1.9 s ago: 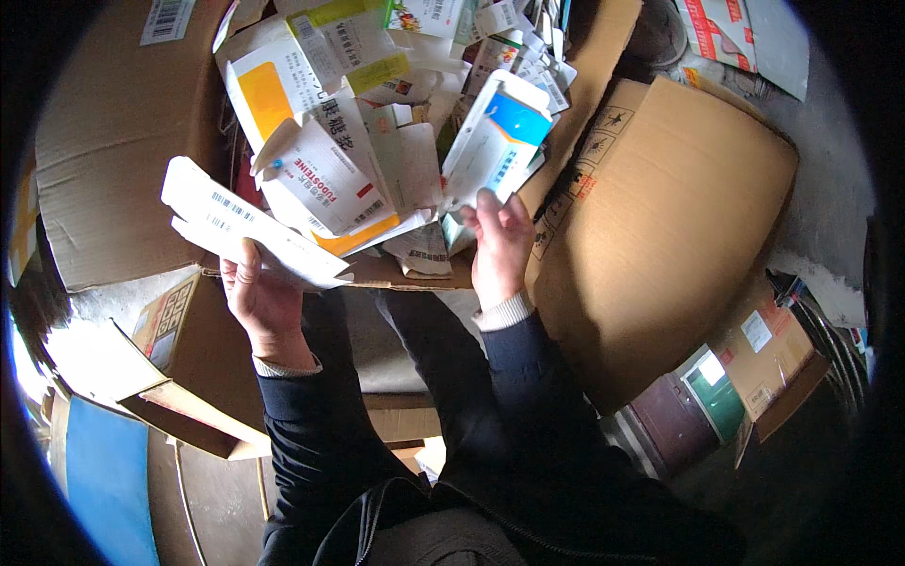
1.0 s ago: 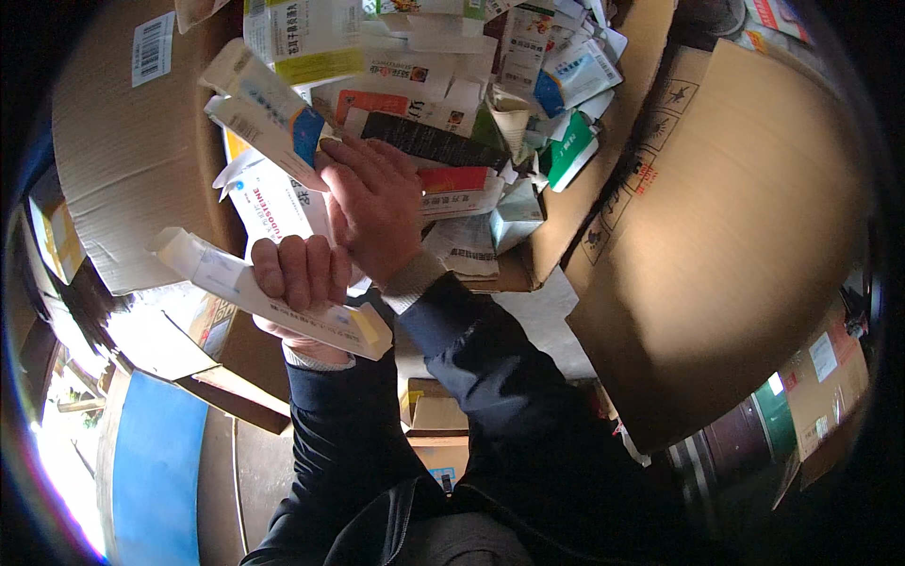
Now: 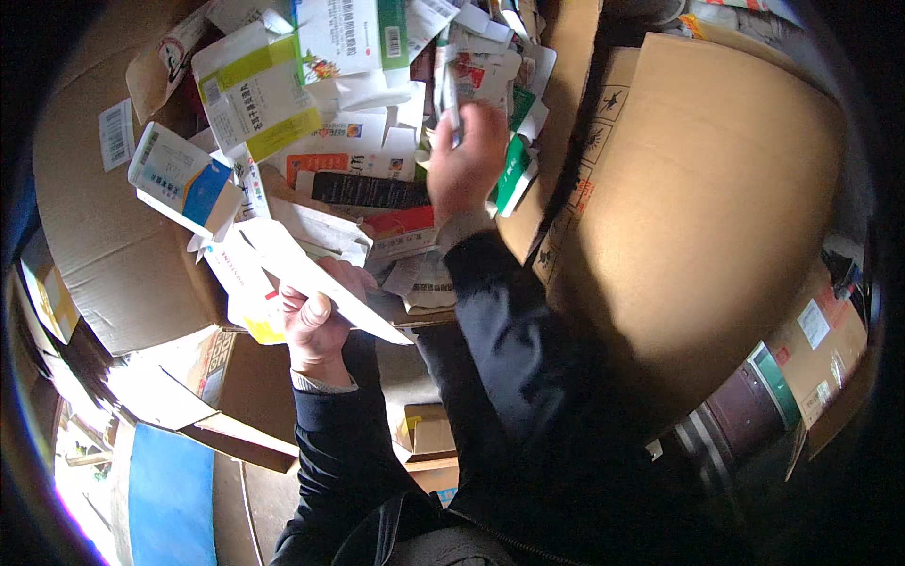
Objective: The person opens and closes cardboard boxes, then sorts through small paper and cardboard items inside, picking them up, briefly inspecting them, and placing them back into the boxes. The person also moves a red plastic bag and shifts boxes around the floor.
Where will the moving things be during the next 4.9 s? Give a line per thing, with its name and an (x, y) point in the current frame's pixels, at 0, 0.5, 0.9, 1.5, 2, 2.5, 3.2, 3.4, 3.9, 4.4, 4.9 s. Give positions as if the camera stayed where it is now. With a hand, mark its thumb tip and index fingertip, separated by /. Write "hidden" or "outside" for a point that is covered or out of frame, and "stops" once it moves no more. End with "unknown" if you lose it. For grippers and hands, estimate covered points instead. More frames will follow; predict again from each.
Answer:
flattened white cartons with barcodes: (318, 280) (329, 279) (326, 283) (278, 280) (269, 303) (225, 309) (292, 316) (364, 299) (428, 321) (470, 367) (477, 367)
white medicine box with blue and orange end: (450, 92) (363, 133) (324, 170) (348, 161) (348, 161) (348, 161) (348, 161) (348, 161) (348, 161) (362, 142) (480, 144)
large white, green and blue medicine box: (353, 35) (353, 35) (353, 35) (353, 35) (196, 100) (156, 140) (211, 183) (291, 18) hidden hidden hidden
left hand: (319, 304)/(335, 291) (331, 302)/(328, 295) (318, 301)/(319, 296) (259, 292)/(287, 287) (232, 304)/(259, 298) (194, 316)/(242, 320) (258, 340)/(304, 325) (328, 342)/(360, 299) (401, 346)/(426, 313) (434, 386)/(451, 354) (448, 389)/(450, 367)
right hand: (447, 122)/(460, 114) (369, 182)/(370, 147) (343, 208)/(341, 180) (352, 57)/(407, 28) (233, 170)/(253, 103) (210, 200)/(210, 154) (296, 193)/(311, 174) (360, 57)/(366, 60) (498, 119)/(506, 106) (380, 166)/(417, 99) (497, 119)/(493, 108)

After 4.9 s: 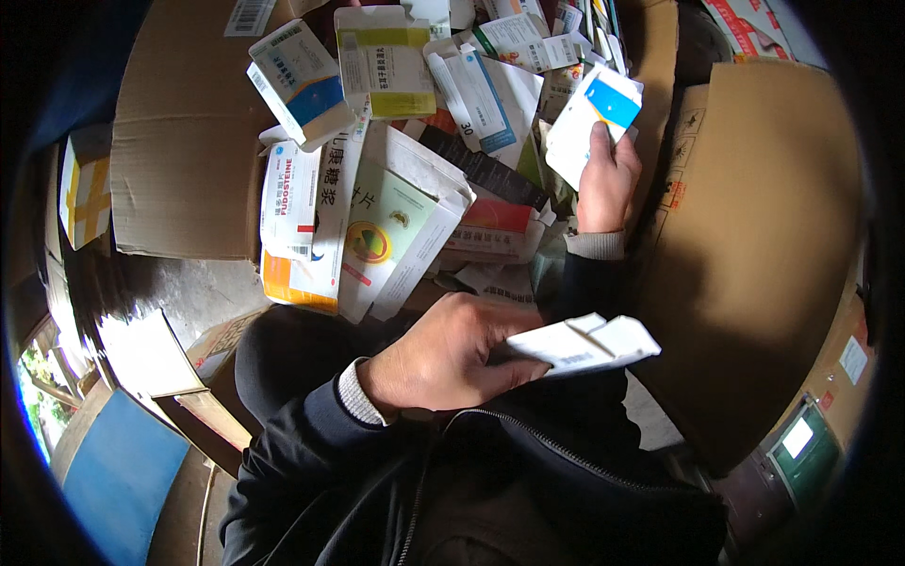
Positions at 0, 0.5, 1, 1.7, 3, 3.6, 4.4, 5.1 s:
flattened white cartons with barcodes: (580, 347) (636, 359) (647, 333) (640, 353) (618, 341) (605, 388) (551, 386) (555, 411)
white medicine box with blue and orange end: (594, 125) (458, 84) (458, 84) (458, 84) (458, 84) (381, 55) (435, 96) (435, 96)
left hand: (539, 374)/(545, 348) (596, 383)/(607, 357) (593, 359)/(608, 326) (598, 375)/(603, 354) (579, 370)/(587, 344) (564, 397)/(576, 381) (503, 390)/(505, 384) (506, 404)/(508, 399)
right hand: (598, 123)/(592, 118) (475, 131)/(511, 101) (466, 106)/(485, 86) (496, 101)/(500, 86) (499, 73)/(526, 72) (391, 37)/(481, 6) (498, 131)/(552, 126) (425, 237)/(461, 193)

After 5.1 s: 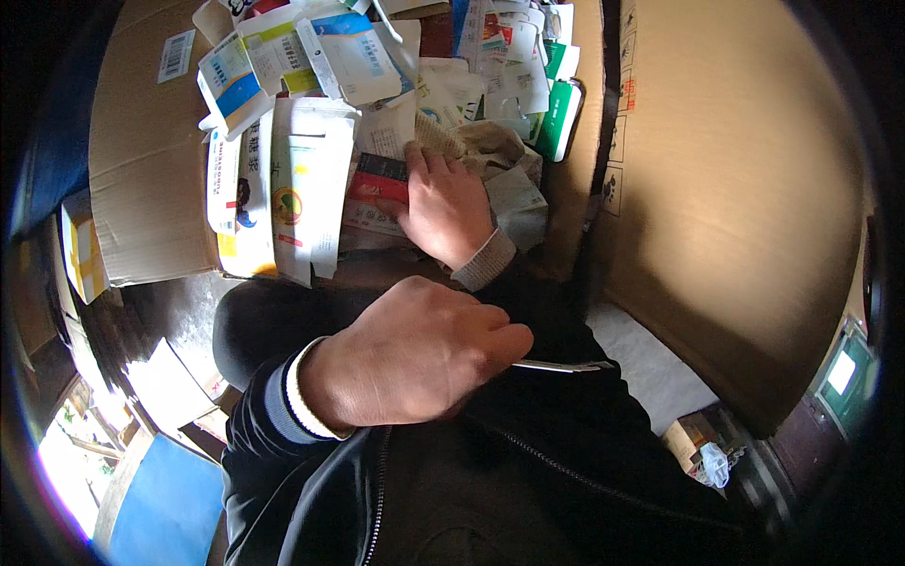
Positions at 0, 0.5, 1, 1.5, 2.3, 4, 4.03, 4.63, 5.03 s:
flattened white cartons with barcodes: (559, 365) (577, 363) (648, 317) (634, 410) (554, 195) (672, 404) (671, 403) (672, 422) (668, 401)
flattened pale green carton with yellow emblem: (311, 187) (311, 187) (299, 182) (353, 26) (450, 5) stops
flattened red and white carton: (379, 195) (379, 195) (379, 195) (379, 195) (379, 195) (428, 186) (425, 189) (424, 162) (549, 13)
flattened black and white carton: (382, 166) (382, 166) (382, 166) (382, 166) (382, 166) (382, 166) (382, 166) (375, 176) (510, 62)
left hand: (494, 365)/(492, 356) (514, 366)/(515, 346) (555, 338)/(546, 313) (560, 398)/(543, 382) (518, 283)/(524, 211) (594, 390)/(616, 369) (595, 391)/(616, 370) (591, 405)/(617, 380) (569, 384)/(618, 369)
right hand: (393, 203)/(418, 148) (438, 174)/(447, 126) (331, 182)/(351, 177) outside (532, 81)/(503, 87) (489, 181)/(496, 167) (490, 171)/(498, 155) (473, 167)/(493, 151) (550, 13)/(554, 14)

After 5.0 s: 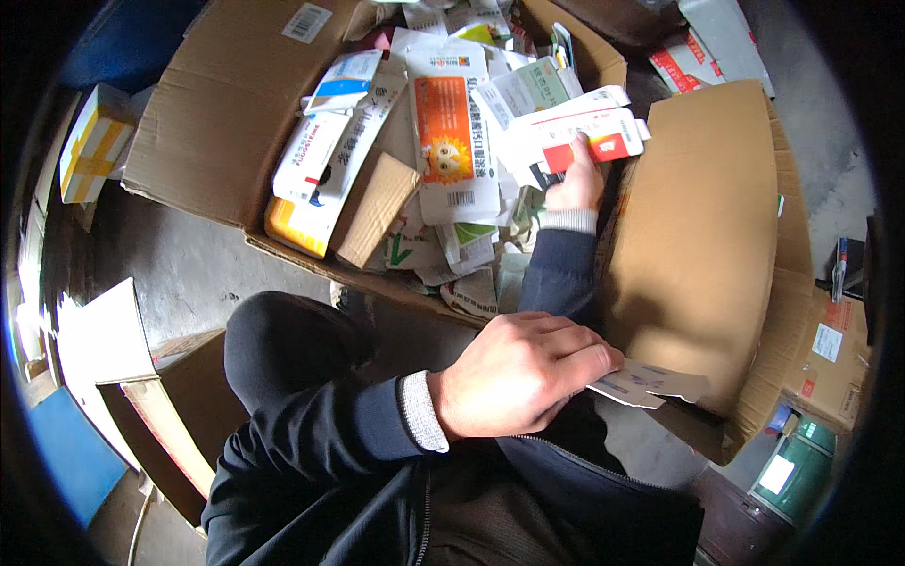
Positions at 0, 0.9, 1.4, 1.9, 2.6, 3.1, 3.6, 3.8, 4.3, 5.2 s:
flattened white cartons with barcodes: (643, 382) (635, 359) (631, 354) (238, 58) (351, 8) (243, 16) (131, 104) (111, 309) (157, 411) (157, 411)
white medicine box with blue and orange end: (344, 82) (344, 82) (344, 82) (344, 82) (344, 82) (344, 82) (344, 82) (344, 82) (344, 82) (495, 86)
white Fudosteine carton: (311, 156) (311, 156) (311, 156) (311, 156) (311, 156) (311, 156) (311, 156) (311, 156) (311, 156) (324, 79)
flattened white and orange syrup carton: (337, 170) (337, 170) (337, 170) (337, 170) (337, 170) (337, 170) (337, 170) (337, 170) (337, 170) (341, 78)
flattened red and white carton: (583, 136) (501, 127) (451, 101) (644, 145) (839, 308) hidden hidden hidden hidden hidden
flattened white carton with orange sun picture: (452, 130) (452, 130) (432, 123) (566, 123) hidden hidden hidden hidden hidden hidden
left hand: (567, 380)/(610, 357) (566, 370)/(604, 349) (579, 369)/(614, 349) (240, 111)/(187, 74) (314, 27)/(304, 17) (274, 1)/(259, 20) (195, 83)/(192, 64) (111, 288)/(106, 281) (115, 357)/(102, 360) (311, 129)/(306, 114)
right hand: (577, 134)/(577, 135) (490, 133)/(522, 131) (434, 141)/(472, 127) (543, 192)/(562, 186) (808, 357)/(822, 347) (617, 432)/(612, 389) (431, 274)/(444, 239) (447, 264)/(448, 243) (436, 271)/(440, 249) (502, 107)/(493, 98)

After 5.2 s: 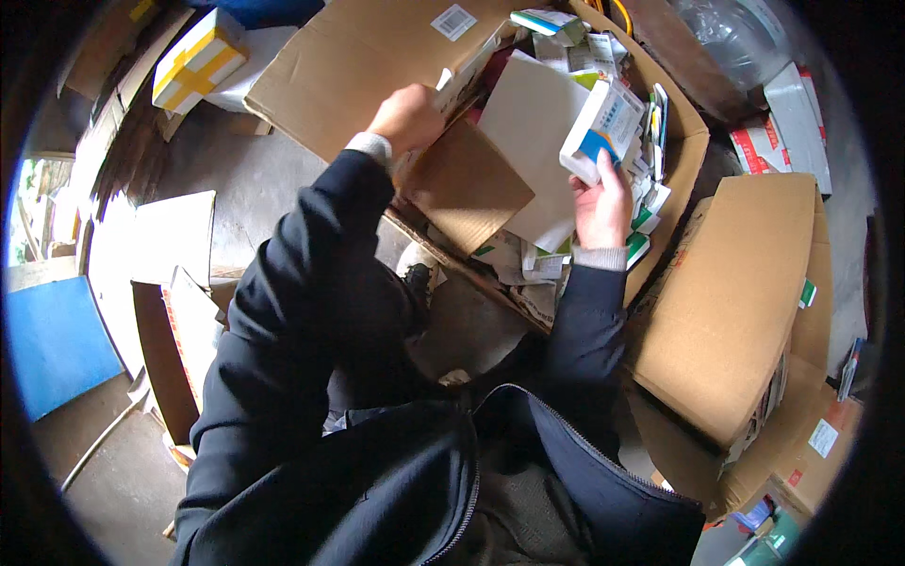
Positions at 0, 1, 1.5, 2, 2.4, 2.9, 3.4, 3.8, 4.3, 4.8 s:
white medicine box with blue and orange end: (602, 130) (394, 42) (829, 251) (788, 328) stops
flattened white and orange syrup carton: (474, 82) (410, 75) (815, 331) (777, 373) stops
small taped brown cardboard box: (467, 187) (515, 146) (579, 275) (653, 210) (633, 168) (627, 170) (599, 186) (584, 189) (572, 185) (563, 164)
left hand: (438, 117)/(434, 103) (377, 24)/(366, 10) (860, 308)/(872, 262) (628, 159)/(578, 75) (573, 186)/(617, 94) (565, 126)/(561, 94) (567, 104)/(561, 82) (545, 84)/(547, 88) (543, 75)/(532, 96) (530, 70)/(511, 103)
right hand: (603, 149)/(596, 139) (549, 177)/(552, 169) (573, 264)/(575, 248) (677, 249)/(660, 226) (660, 201)/(620, 187) (669, 213)/(688, 187) (624, 204)/(663, 180) (624, 206)/(648, 180) (611, 214)/(637, 169) (609, 229)/(633, 186)

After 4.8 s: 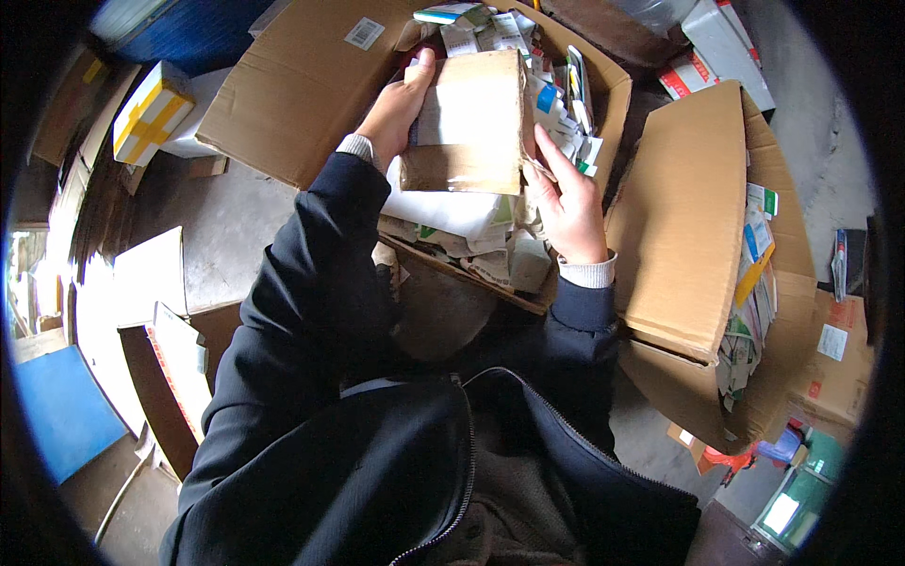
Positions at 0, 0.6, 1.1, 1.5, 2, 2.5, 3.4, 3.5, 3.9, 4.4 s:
small taped brown cardboard box: (464, 122) (497, 127) (488, 126) (500, 146) (484, 148) (492, 166) (790, 386) (806, 381) hidden hidden
large white sheet: (441, 209) (441, 209) (441, 209) (441, 209) (441, 209) (441, 209) (441, 209) (441, 209) (495, 166) (449, 151)
left hand: (430, 55)/(427, 92) (456, 75)/(461, 95) (483, 94)/(451, 88) (512, 117)/(473, 101) (463, 117)/(466, 96) (475, 104)/(470, 96) (523, 111)/(524, 95) (507, 92)/(507, 84) (513, 124)/(513, 110) (418, 129)/(391, 130)
right hand: (527, 171)/(539, 127) (548, 135)/(556, 107) (577, 162)/(579, 134) (546, 117)/(546, 131) (549, 141)/(541, 136) (541, 154)/(542, 150) (747, 421)/(770, 409) (778, 418)/(794, 400) (655, 341)/(648, 324) (662, 404)/(653, 382)

